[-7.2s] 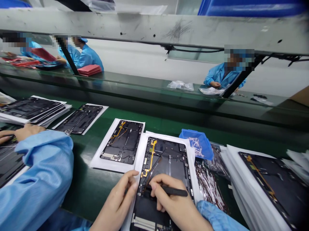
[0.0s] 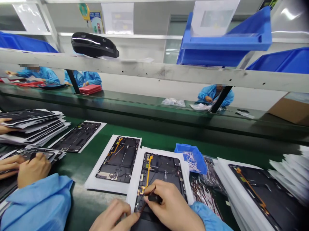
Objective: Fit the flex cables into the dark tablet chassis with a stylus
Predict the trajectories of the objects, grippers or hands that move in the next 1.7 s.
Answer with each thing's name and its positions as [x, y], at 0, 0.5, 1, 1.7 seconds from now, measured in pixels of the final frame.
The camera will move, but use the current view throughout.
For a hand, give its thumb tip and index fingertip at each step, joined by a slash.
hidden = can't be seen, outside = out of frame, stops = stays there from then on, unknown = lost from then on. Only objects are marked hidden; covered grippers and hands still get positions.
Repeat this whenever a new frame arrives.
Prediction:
black stylus: [154, 198] [157, 193] [156, 192] [154, 196]
right hand: [150, 199]/[143, 198] [151, 193]/[150, 197] [150, 193]/[149, 196] [155, 197]/[148, 198]

